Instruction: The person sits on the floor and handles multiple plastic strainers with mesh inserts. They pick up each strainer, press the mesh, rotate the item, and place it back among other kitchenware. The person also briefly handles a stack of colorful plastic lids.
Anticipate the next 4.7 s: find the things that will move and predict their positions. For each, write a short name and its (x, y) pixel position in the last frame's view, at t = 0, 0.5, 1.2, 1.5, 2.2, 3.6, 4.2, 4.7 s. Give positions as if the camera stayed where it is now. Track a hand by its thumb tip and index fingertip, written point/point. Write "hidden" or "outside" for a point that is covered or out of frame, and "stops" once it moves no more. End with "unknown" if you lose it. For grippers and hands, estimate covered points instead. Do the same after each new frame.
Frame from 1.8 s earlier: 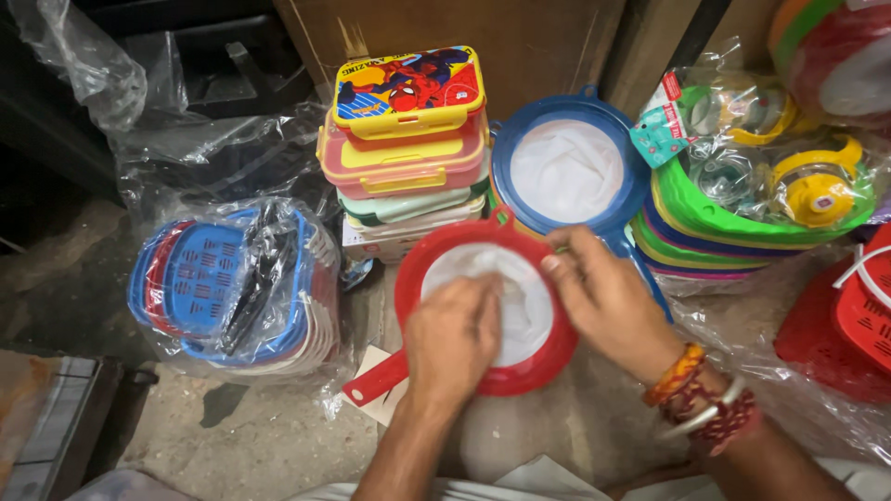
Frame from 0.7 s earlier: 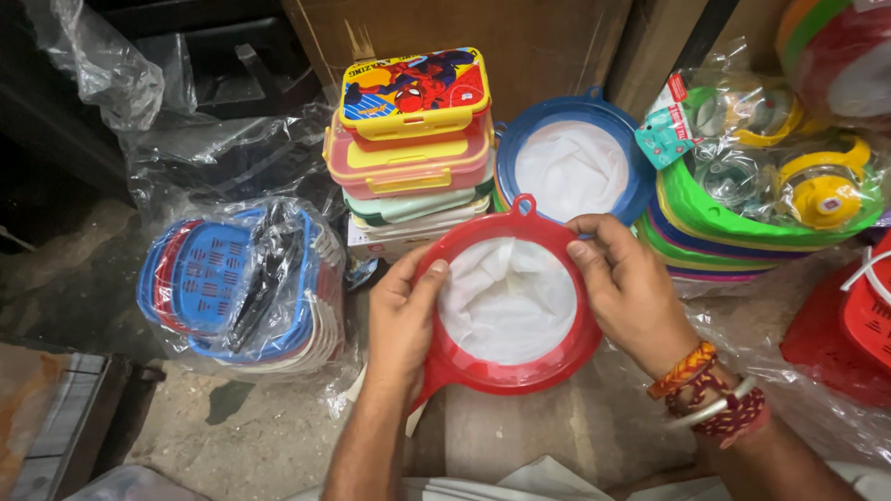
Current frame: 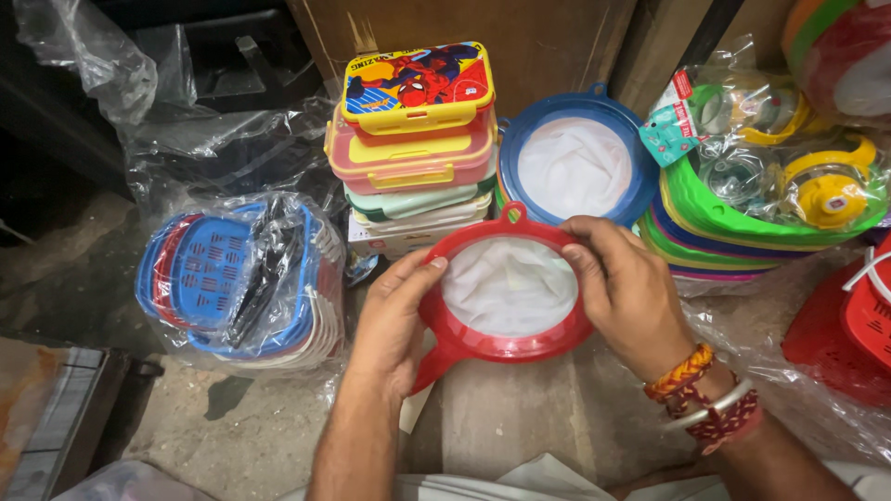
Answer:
red mesh strainer: (510, 288) (508, 290) (507, 293) (505, 295) (516, 289) (503, 249) (509, 258) (486, 308)
left hand: (440, 264)/(448, 250) (434, 269)/(446, 252) (429, 273)/(449, 259) (429, 281)/(446, 266) (453, 292)/(462, 255) (413, 262)/(422, 234) (363, 248)/(387, 260) (403, 257)/(432, 257)
right hand: (569, 247)/(571, 227) (567, 257)/(564, 233) (559, 256)/(556, 233) (557, 258)/(552, 234) (576, 241)/(570, 217) (520, 344)/(494, 298) (531, 294)/(508, 271) (558, 259)/(559, 231)

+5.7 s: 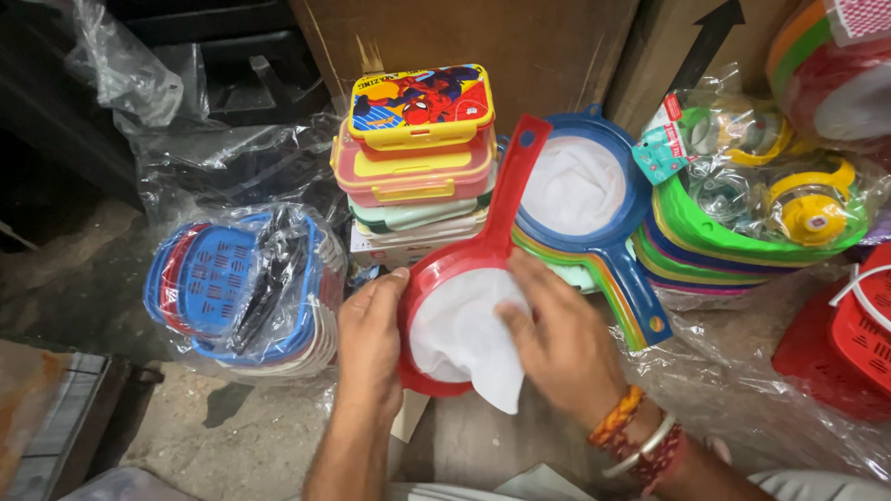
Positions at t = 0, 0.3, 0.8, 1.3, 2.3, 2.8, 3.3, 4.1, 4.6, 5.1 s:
red mesh strainer: (469, 319) (486, 321) (485, 323) (476, 327) (473, 295) (434, 277) (446, 288) (475, 297) (516, 314) (496, 315)
left hand: (400, 273)/(422, 282) (408, 274)/(432, 280) (468, 273)/(470, 260) (421, 238)/(436, 229) (413, 261)/(403, 240) (312, 256)/(347, 224) (335, 258)/(366, 231) (379, 273)/(389, 240) (426, 287)/(441, 253) (415, 288)/(425, 251)
right hand: (494, 311)/(515, 251) (536, 281)/(541, 250) (511, 311)/(496, 292) (506, 326)/(484, 300) (461, 359)/(446, 322) (517, 353)/(489, 311) (530, 320)/(525, 275) (544, 283)/(560, 236) (462, 361)/(460, 306) (534, 310)/(520, 283)

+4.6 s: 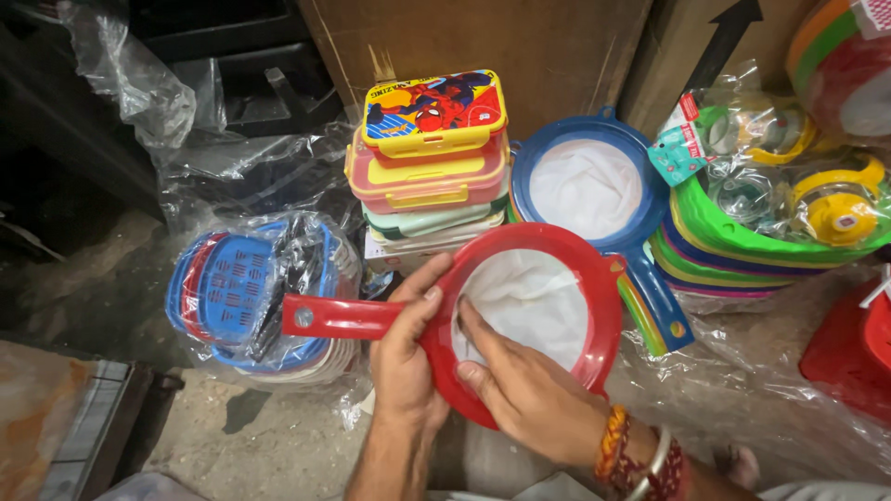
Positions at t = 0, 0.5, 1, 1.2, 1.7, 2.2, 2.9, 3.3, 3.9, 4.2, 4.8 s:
red mesh strainer: (522, 321) (502, 322) (514, 331) (500, 327) (508, 337) (509, 338) (501, 322) (506, 317) (496, 310) (491, 312) (505, 335)
left hand: (431, 297)/(446, 261) (421, 298)/(430, 260) (440, 304)/(450, 270) (424, 300)/(434, 265) (437, 317)/(449, 282) (438, 317)/(449, 283) (405, 288)/(411, 255) (409, 289)/(419, 255) (408, 290)/(416, 256) (407, 287)/(414, 257) (445, 291)/(450, 266)
right hand: (469, 370)/(466, 315) (541, 316)/(526, 290) (498, 385)/(479, 361) (510, 336)/(499, 302) (556, 295)/(573, 264) (555, 292)/(582, 278) (566, 275)/(597, 217) (515, 311)/(510, 261) (497, 409)/(474, 338) (498, 407)/(468, 344) (508, 313)/(539, 223)

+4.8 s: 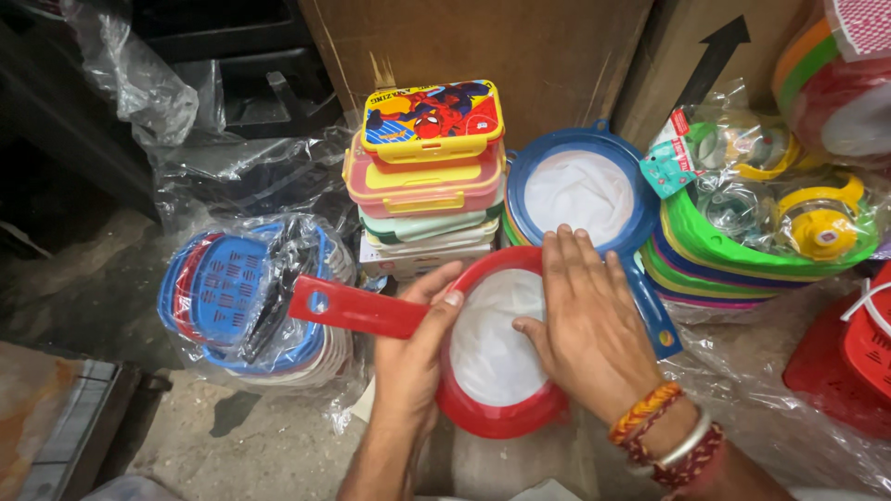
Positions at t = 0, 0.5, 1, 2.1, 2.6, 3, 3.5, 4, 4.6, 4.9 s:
red mesh strainer: (510, 340) (518, 358) (512, 362) (504, 284) (493, 280) (487, 298) (497, 307) (525, 311) (476, 298) (432, 261)
left hand: (452, 294)/(456, 270) (434, 287)/(439, 284) (366, 281)/(391, 264) (420, 284)/(433, 273) (404, 288)/(402, 259) (392, 282)/(423, 268) (405, 283)/(441, 278) (432, 294)/(466, 309) (369, 281)/(400, 267) (339, 289)/(374, 258)
right hand: (513, 318)/(546, 230) (538, 295)/(551, 279) (539, 300)/(550, 284) (598, 288)/(584, 255) (602, 282)/(570, 255) (573, 272)/(568, 249) (563, 274)/(581, 244) (460, 397)/(463, 301) (566, 289)/(573, 247) (517, 324)/(509, 313)

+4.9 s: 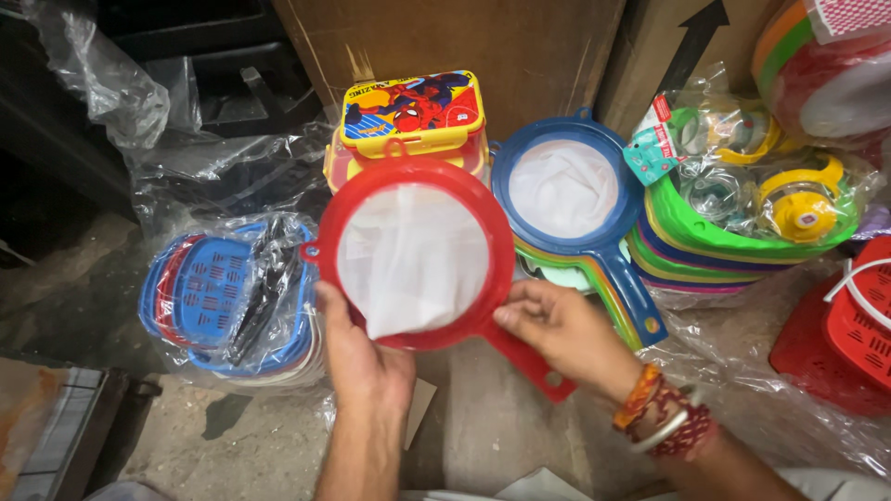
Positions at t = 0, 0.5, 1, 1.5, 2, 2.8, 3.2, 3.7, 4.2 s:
red mesh strainer: (414, 255) (396, 249) (415, 250) (428, 243) (436, 231) (577, 138) (563, 170) (560, 189) (562, 181)
stack of multicolored strainers: (565, 189) (565, 189) (565, 189) (565, 189) (565, 189) (565, 189) (565, 189) (565, 189) (544, 192)
left hand: (319, 286)/(354, 254) (314, 292)/(342, 257) (331, 291)/(359, 258) (339, 279)/(371, 248) (359, 274)/(361, 259) (364, 264)/(408, 247) (377, 265)/(418, 251) (396, 266)/(433, 260) (407, 269)/(442, 262)
right hand: (502, 315)/(494, 305) (508, 329)/(497, 315) (490, 318)/(505, 287) (508, 280)/(500, 300) (509, 303)/(483, 291) (594, 241)/(588, 202) (575, 246)/(570, 223) (562, 289)/(568, 231) (574, 275)/(573, 221)

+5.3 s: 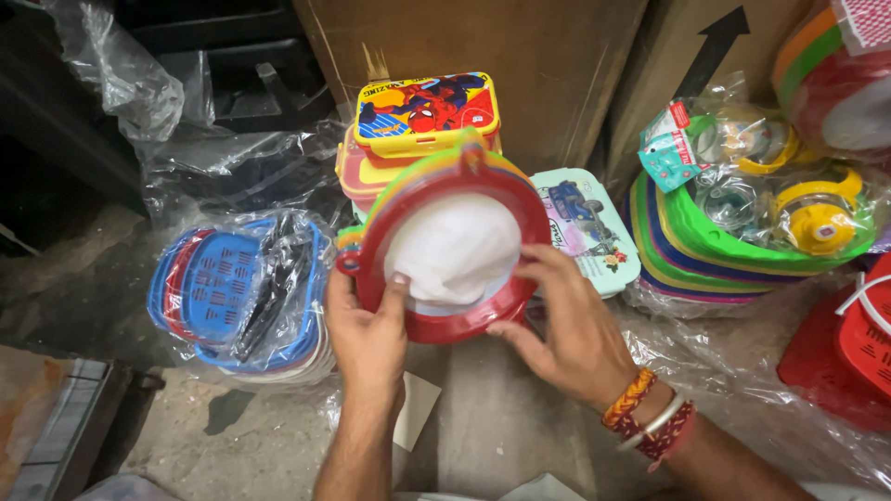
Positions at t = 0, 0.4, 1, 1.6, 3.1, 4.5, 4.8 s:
red mesh strainer: (454, 250) (485, 294) (502, 301) (490, 333) (497, 321) (465, 339) (435, 410)
stack of multicolored strainers: (443, 230) (492, 272) (516, 285) (512, 322) (541, 300) (482, 299) (486, 381)
clear plastic bag: (755, 395) (755, 395) (755, 395) (755, 395) (755, 395) (755, 395) (652, 368)
left hand: (402, 275)/(371, 246) (422, 304)/(416, 268) (437, 307)/(433, 274) (441, 312)/(447, 303) (466, 311)/(434, 262) (418, 312)/(423, 289) (416, 328)/(417, 315)
right hand: (501, 327)/(526, 270) (543, 297)/(546, 245) (547, 295)/(551, 265) (523, 383)/(511, 268) (544, 347)/(521, 312) (560, 364)/(539, 325) (557, 320)/(545, 301)

